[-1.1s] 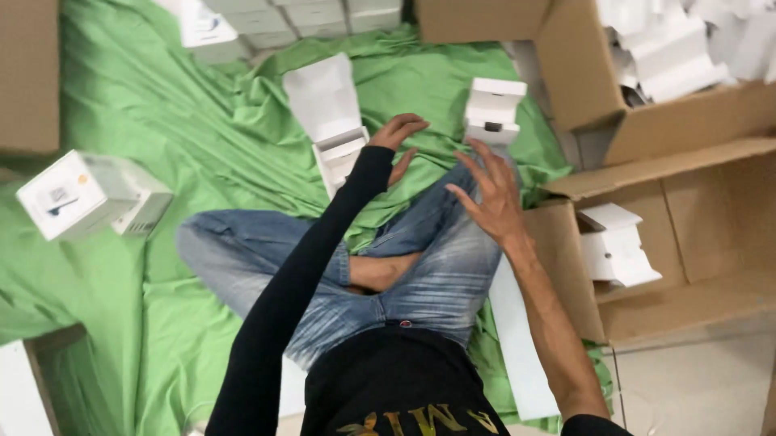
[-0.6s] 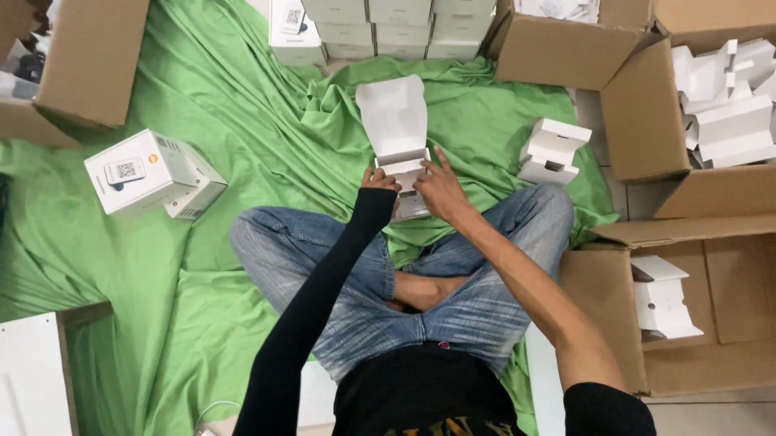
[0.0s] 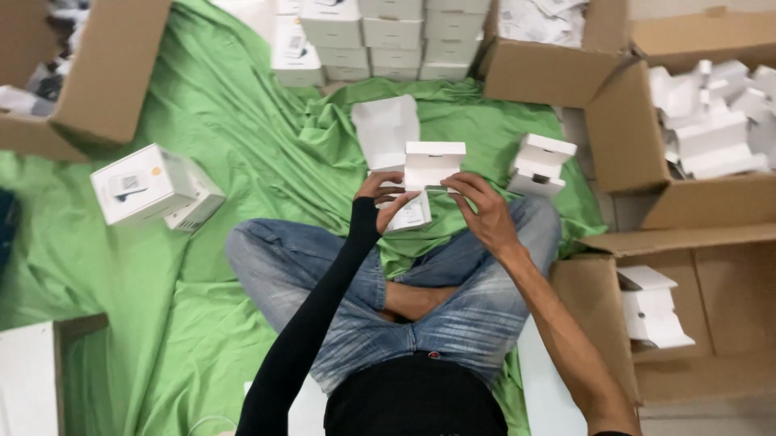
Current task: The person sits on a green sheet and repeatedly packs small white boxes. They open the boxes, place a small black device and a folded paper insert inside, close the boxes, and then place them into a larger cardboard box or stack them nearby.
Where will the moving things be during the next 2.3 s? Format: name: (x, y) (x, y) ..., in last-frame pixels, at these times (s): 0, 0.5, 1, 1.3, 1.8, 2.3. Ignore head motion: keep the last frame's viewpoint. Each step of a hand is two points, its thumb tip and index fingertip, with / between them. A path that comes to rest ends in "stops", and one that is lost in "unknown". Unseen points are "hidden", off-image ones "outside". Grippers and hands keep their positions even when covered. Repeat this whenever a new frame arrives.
folded white cardboard insert: (433, 166) (562, 152) (550, 154) (544, 156) (538, 160) (560, 146)
left hand: (413, 196)/(401, 177) (526, 172)/(523, 160) (522, 170)/(516, 156) (535, 161)/(514, 129) (513, 163)/(502, 148) (420, 185)/(420, 174)
right hand: (455, 199)/(445, 184) (571, 187)/(569, 170) (570, 189)/(573, 167) (559, 173)/(588, 155) (541, 175)/(567, 149) (436, 185)/(434, 172)

